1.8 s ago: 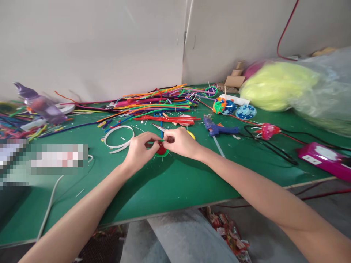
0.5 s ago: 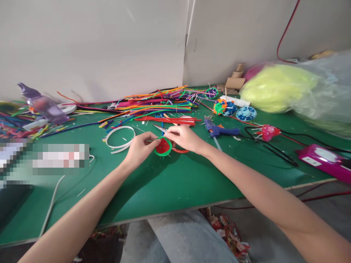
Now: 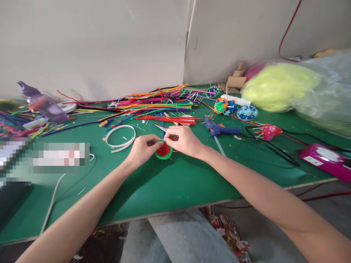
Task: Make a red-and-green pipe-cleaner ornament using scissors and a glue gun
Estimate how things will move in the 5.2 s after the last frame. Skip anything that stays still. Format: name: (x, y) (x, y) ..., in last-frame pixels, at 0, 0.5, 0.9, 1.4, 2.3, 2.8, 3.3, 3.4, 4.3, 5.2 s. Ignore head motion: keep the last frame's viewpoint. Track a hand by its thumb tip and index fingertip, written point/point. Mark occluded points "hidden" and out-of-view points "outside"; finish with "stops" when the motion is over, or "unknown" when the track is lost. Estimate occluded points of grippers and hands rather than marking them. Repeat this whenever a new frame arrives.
left hand: (164, 142)/(162, 147) (163, 143)/(162, 147) (165, 142)/(163, 146) (165, 143)/(166, 145) (158, 140)/(161, 137) (162, 139)/(161, 139) (164, 140)/(162, 140) (164, 141)/(163, 140) (164, 142)/(164, 143) (162, 142)/(162, 143)
right hand: (167, 140)/(167, 144) (166, 140)/(167, 147) (163, 139)/(165, 140) (160, 145)/(167, 140) (163, 134)/(169, 138) (165, 138)/(171, 143) (164, 138)/(169, 142) (163, 136)/(170, 141) (165, 140)/(166, 141) (165, 140)/(167, 143)

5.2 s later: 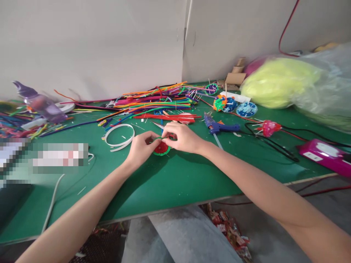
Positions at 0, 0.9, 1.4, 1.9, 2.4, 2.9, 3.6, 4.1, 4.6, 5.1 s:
right hand: (164, 138)/(165, 141) (161, 143)/(166, 138) (162, 141)/(164, 137) (163, 126)/(164, 130) (164, 137)/(166, 138) (163, 137)/(165, 138) (165, 138)/(165, 140) (165, 139)/(166, 142) (167, 139)/(168, 142) (162, 136)/(166, 140)

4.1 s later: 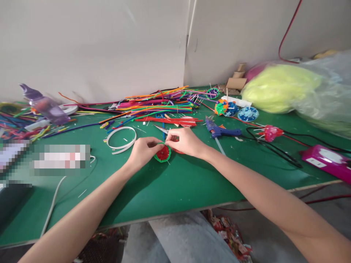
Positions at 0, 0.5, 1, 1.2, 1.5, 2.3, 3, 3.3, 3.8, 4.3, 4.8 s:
red-and-green pipe-cleaner ornament: (162, 153) (164, 153) (162, 149) (163, 150) (163, 153) (166, 153) (165, 149) (164, 148) (165, 148) (160, 140) (161, 142)
left hand: (164, 145)/(164, 147) (164, 146)/(165, 147) (164, 142)/(163, 144) (164, 142)/(164, 143) (164, 144)/(164, 145) (164, 146)/(166, 145) (163, 144)/(162, 145) (164, 144)/(162, 144) (164, 143)/(162, 144) (161, 139)/(160, 137) (163, 144)/(163, 138)

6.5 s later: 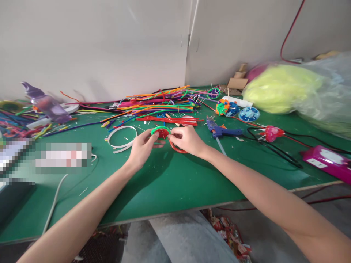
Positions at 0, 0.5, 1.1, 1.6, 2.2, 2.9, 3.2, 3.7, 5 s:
red-and-green pipe-cleaner ornament: (161, 134) (163, 139) (163, 141) (165, 137) (164, 136) (161, 136) (159, 138) (163, 136) (162, 132)
left hand: (161, 132)/(164, 132) (167, 140)/(167, 139) (165, 142)/(165, 143) (164, 139)/(157, 150) (165, 138)/(159, 151) (162, 138)/(158, 151) (151, 141)/(161, 136) (158, 130)/(161, 134) (156, 131)/(155, 133)
right hand: (170, 136)/(176, 143) (168, 141)/(174, 146) (169, 141)/(175, 147) (169, 140)/(175, 146) (167, 139)/(172, 146) (169, 138)/(173, 148) (166, 143)/(164, 140) (174, 131)/(167, 131) (170, 137)/(171, 138)

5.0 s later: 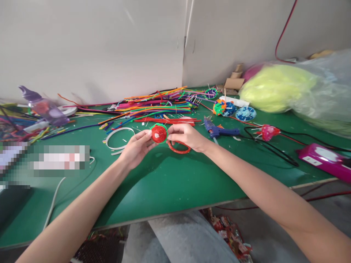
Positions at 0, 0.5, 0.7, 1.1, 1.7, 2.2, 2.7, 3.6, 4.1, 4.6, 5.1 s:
left hand: (153, 133)/(153, 134) (154, 133)/(152, 134) (154, 133)/(153, 131) (154, 133)/(152, 135) (152, 134)/(153, 136) (154, 136)/(155, 139) (163, 142)/(165, 137) (161, 142)/(163, 138) (158, 142)/(163, 135) stops
right hand: (167, 139)/(168, 139) (170, 135)/(169, 135) (169, 134)/(169, 134) (169, 134)/(168, 133) (167, 135)/(169, 135) (169, 135)/(170, 136) (163, 137)/(167, 140) (163, 136)/(168, 139) (163, 133)/(169, 138) (163, 130)/(167, 137) (161, 133)/(167, 138)

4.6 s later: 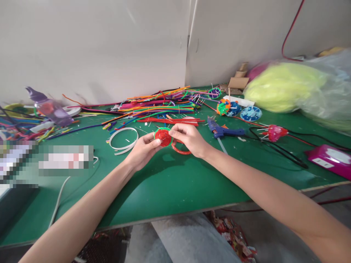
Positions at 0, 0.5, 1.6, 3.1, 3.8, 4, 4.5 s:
red-and-green pipe-cleaner ornament: (163, 137) (162, 137) (162, 144) stops
left hand: (162, 141)/(166, 135) (161, 140)/(166, 135) (156, 147)/(165, 144) (158, 147)/(165, 146) stops
right hand: (167, 131)/(171, 137) (165, 133)/(170, 139) (162, 144)/(174, 150) stops

